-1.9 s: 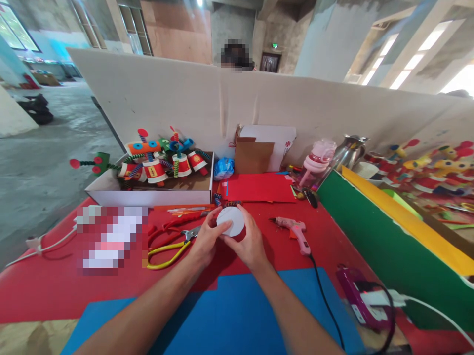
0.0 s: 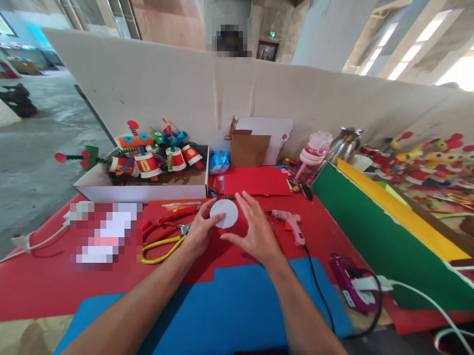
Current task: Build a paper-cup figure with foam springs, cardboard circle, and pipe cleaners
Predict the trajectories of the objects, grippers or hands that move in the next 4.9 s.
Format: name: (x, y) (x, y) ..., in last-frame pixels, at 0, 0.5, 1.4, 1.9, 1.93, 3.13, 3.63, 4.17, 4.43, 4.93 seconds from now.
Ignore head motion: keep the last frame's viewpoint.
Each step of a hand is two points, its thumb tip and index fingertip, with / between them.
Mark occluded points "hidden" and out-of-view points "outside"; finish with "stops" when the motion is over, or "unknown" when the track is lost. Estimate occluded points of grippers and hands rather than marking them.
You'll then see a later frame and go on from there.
red paper cup with white cardboard circle base: (224, 213) (211, 211) (200, 232) (202, 235) stops
pink hot glue gun: (290, 221) (289, 219) (256, 220) (237, 219) (236, 219) (235, 214) (236, 213) (236, 215) (237, 217) (241, 220)
left hand: (226, 213)/(218, 198) (205, 213)/(210, 185) (184, 233)/(215, 197) (186, 235)/(217, 198) (186, 236)/(217, 198) (187, 238)/(220, 198) (187, 238)/(219, 198) (188, 240)/(220, 198) stops
right hand: (228, 230)/(237, 195) (291, 224)/(290, 221) (257, 233)/(256, 232) (240, 231)/(236, 219) (240, 230)/(236, 218) (238, 226)/(235, 218) (240, 225)/(237, 218) (240, 227)/(238, 218) (242, 229)/(239, 218) (245, 231)/(241, 224)

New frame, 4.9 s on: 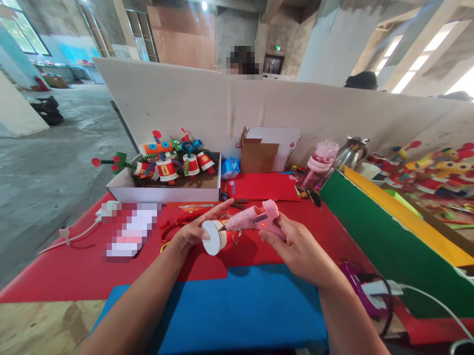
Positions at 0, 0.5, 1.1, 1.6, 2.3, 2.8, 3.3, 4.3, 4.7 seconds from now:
red paper cup with white cardboard circle base: (218, 236) (218, 235) (217, 230) (217, 229) (218, 226) (217, 225) (218, 225) (222, 219) (223, 216)
pink hot glue gun: (258, 218) (260, 221) (263, 218) (261, 218) (264, 218) (264, 219) (265, 217) (267, 221) (267, 221)
left hand: (210, 236)/(233, 200) (210, 237)/(233, 199) (209, 231)/(230, 196) (209, 228)/(230, 198) (212, 226)/(231, 199) (211, 225)/(230, 198) (212, 225)/(230, 197) (216, 220)/(233, 196) (217, 216)/(233, 198)
right hand: (260, 229)/(256, 223) (262, 231)/(257, 222) (264, 228)/(261, 227) (263, 228)/(259, 223) (265, 229)/(262, 227) (265, 230)/(263, 229) (266, 227)/(266, 232) (268, 232)/(265, 229) (267, 233)/(265, 234)

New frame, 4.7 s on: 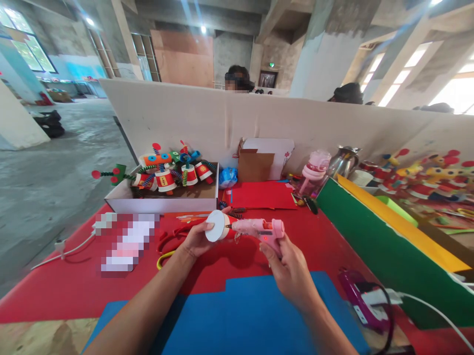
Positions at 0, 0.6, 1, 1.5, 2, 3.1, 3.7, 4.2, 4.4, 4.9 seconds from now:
pink hot glue gun: (263, 230) (259, 236) (254, 239) (250, 250) (243, 259) (238, 261) (239, 260) (240, 259) stops
left hand: (214, 226)/(230, 207) (214, 222)/(229, 206) (213, 221)/(228, 206) (212, 217)/(220, 210) (212, 217)/(218, 209) (213, 219)/(222, 207) stops
right hand: (263, 242)/(262, 242) (259, 247)/(257, 236) (255, 250)/(255, 244) (253, 258)/(250, 244) (253, 266)/(243, 246) (250, 261)/(241, 247) (251, 260)/(240, 246) (253, 260)/(243, 247) stops

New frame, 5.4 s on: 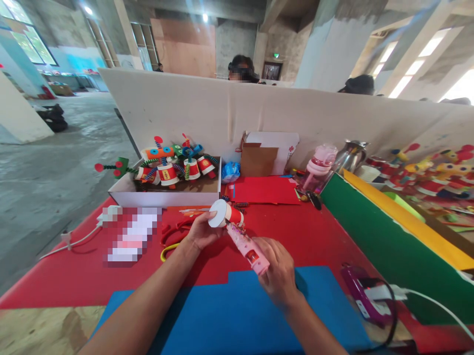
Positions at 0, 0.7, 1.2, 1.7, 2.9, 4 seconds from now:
red paper cup with white cardboard circle base: (225, 215) (225, 215) (225, 216) (236, 237) (247, 223) (244, 234)
pink hot glue gun: (250, 250) (271, 224) (285, 225) (284, 227) stops
left hand: (216, 213)/(229, 204) (217, 213)/(229, 202) (217, 214)/(230, 201) (233, 237)/(240, 205) (244, 225)/(238, 203) (241, 252)/(241, 201)
right hand: (259, 256)/(250, 238) (264, 232)/(259, 235) (282, 227)/(286, 239) (273, 224)/(280, 226) (247, 226)/(254, 214) (242, 250)/(257, 211)

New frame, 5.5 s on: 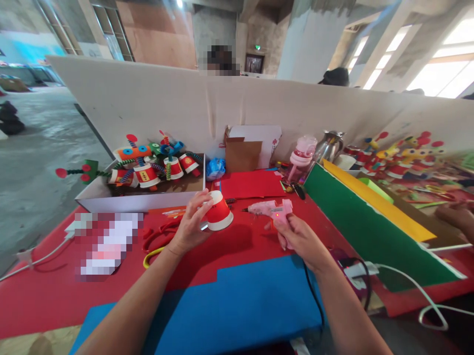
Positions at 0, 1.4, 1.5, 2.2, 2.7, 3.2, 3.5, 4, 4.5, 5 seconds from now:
red paper cup with white cardboard circle base: (218, 211) (217, 211) (217, 211) (220, 213) (220, 214) (220, 215) (221, 215) (221, 215) (213, 219) (207, 235)
pink hot glue gun: (275, 212) (256, 223) (256, 223) (255, 225) (255, 224) (256, 224) (257, 222) (259, 221) (270, 213) (252, 214)
left hand: (218, 219)/(214, 202) (217, 220)/(214, 199) (217, 220)/(215, 199) (218, 222)/(220, 203) (218, 222)/(221, 205) (219, 222)/(222, 205) (219, 223)/(222, 204) (217, 223)/(220, 203) (210, 228)/(206, 189) (197, 236)/(217, 203)
right hand: (272, 219)/(271, 230) (255, 232)/(250, 229) (255, 232)/(250, 228) (256, 234)/(251, 228) (255, 234)/(250, 227) (256, 233)/(252, 229) (257, 232)/(252, 226) (260, 230)/(256, 224) (267, 223)/(262, 231) (250, 223)/(252, 237)

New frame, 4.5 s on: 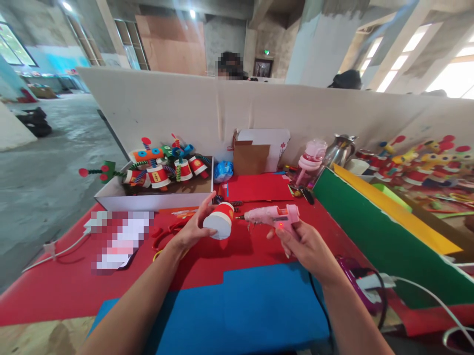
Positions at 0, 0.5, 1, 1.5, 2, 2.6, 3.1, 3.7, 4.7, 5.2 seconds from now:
red paper cup with white cardboard circle base: (220, 221) (215, 237) (216, 238) (215, 239) (216, 240) (216, 240) (216, 238) (216, 236) (217, 227) (218, 226)
pink hot glue gun: (278, 217) (260, 218) (258, 217) (258, 219) (261, 223) (263, 227) (262, 224) (263, 226) (263, 219) (263, 220)
left hand: (217, 230)/(214, 192) (205, 238)/(224, 206) (206, 241)/(225, 207) (208, 243)/(227, 207) (207, 244)/(228, 208) (208, 242)/(227, 208) (208, 240)/(227, 207) (208, 238)/(226, 206) (210, 230)/(224, 200) (209, 230)/(224, 199)
right hand: (275, 227)/(269, 235) (258, 227)/(259, 240) (257, 227)/(262, 240) (257, 228)/(263, 241) (260, 231)/(268, 243) (262, 235)/(269, 247) (263, 232)/(269, 246) (262, 235)/(268, 248) (262, 228)/(263, 240) (262, 230)/(264, 241)

